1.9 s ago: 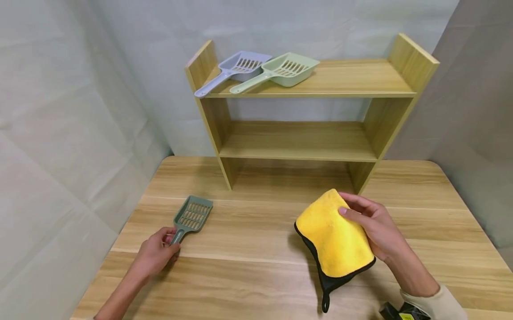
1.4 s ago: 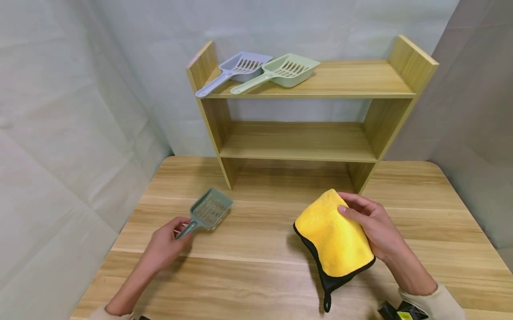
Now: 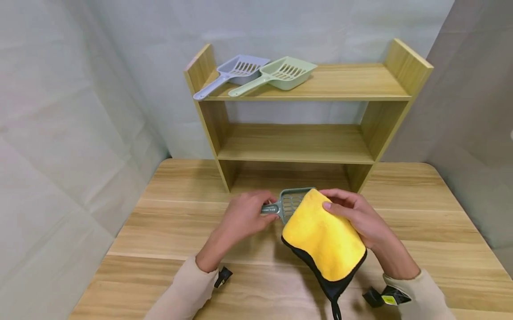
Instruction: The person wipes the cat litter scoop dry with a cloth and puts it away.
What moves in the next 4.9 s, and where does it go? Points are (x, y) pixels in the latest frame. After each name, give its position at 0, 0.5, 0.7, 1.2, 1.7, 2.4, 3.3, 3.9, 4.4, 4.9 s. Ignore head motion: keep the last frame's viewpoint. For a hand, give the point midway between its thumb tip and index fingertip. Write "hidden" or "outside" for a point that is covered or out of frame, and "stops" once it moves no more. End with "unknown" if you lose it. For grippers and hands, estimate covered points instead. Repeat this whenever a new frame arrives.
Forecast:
dark green litter scoop: (290, 206) (293, 206) (294, 207) (298, 214) (299, 210) (296, 210) (294, 209) (293, 208) (298, 205) (294, 208)
left hand: (268, 212) (274, 213) (276, 214) (286, 220) (278, 216) (278, 216) (273, 213) (272, 212) (281, 218) (274, 213)
right hand: (311, 201) (310, 199) (307, 201) (300, 208) (315, 203) (308, 206) (313, 207) (308, 209) (297, 216) (307, 213)

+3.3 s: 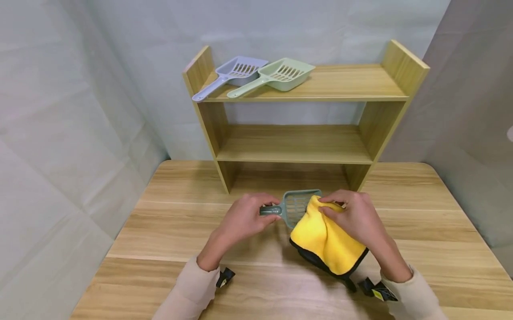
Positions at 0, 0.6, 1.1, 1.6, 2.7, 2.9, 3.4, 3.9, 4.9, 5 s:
dark green litter scoop: (293, 209) (292, 209) (298, 206) (294, 208) (298, 206) (296, 207) (286, 199) (278, 193) (296, 204) (296, 204)
yellow and black cloth: (327, 239) (327, 240) (318, 246) (322, 244) (320, 246) (322, 243) (335, 230) (336, 222) (328, 219) (328, 220)
left hand: (272, 214) (271, 213) (280, 218) (273, 213) (280, 217) (275, 213) (262, 204) (252, 198) (265, 208) (265, 207)
right hand: (312, 207) (307, 209) (296, 217) (306, 213) (299, 217) (304, 214) (320, 200) (327, 191) (322, 183) (323, 183)

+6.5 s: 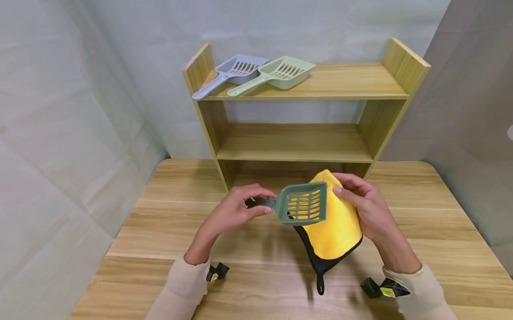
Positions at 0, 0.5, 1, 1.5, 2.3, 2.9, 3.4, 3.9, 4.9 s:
dark green litter scoop: (295, 204) (303, 204) (308, 203) (296, 205) (301, 204) (298, 204) (295, 199) (303, 196) (291, 190)
yellow and black cloth: (330, 224) (327, 226) (323, 229) (330, 226) (324, 228) (326, 229) (325, 228) (322, 229) (317, 232)
left hand: (266, 206) (275, 207) (279, 208) (267, 207) (273, 208) (269, 206) (266, 204) (274, 203) (262, 197)

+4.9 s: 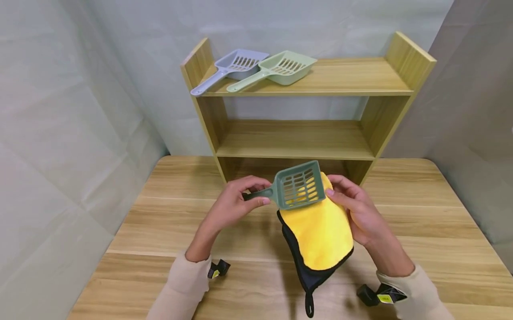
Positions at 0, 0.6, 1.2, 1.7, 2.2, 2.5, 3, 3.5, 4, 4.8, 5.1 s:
dark green litter scoop: (292, 188) (299, 184) (287, 191) (293, 186) (298, 185) (289, 186) (280, 188) (282, 186) (290, 183) (282, 184) (276, 184)
yellow and black cloth: (317, 230) (306, 232) (323, 230) (315, 233) (312, 236) (320, 231) (333, 233) (322, 230) (313, 232) (313, 230) (315, 228)
left hand: (262, 195) (268, 194) (259, 198) (264, 195) (268, 195) (261, 195) (251, 196) (255, 195) (263, 193) (253, 193) (247, 192)
right hand: (317, 187) (309, 192) (320, 189) (313, 190) (308, 194) (316, 191) (326, 194) (314, 198) (303, 201) (308, 199) (311, 197)

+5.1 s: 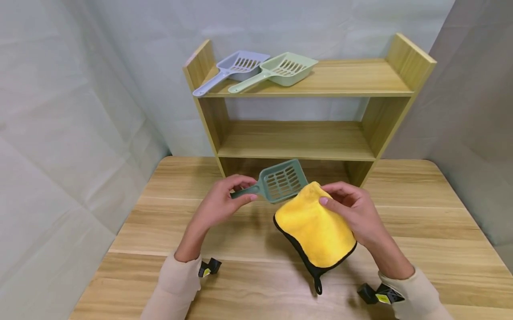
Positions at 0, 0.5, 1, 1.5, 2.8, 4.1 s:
dark green litter scoop: (277, 184) (286, 181) (290, 181) (282, 181) (276, 176) (313, 105)
yellow and black cloth: (316, 228) (313, 228) (311, 231) (315, 225) (328, 233) (338, 245)
left hand: (248, 192) (258, 191) (263, 191) (255, 192) (245, 189) (273, 121)
right hand: (312, 197) (306, 198) (304, 199) (310, 194) (321, 194) (330, 206)

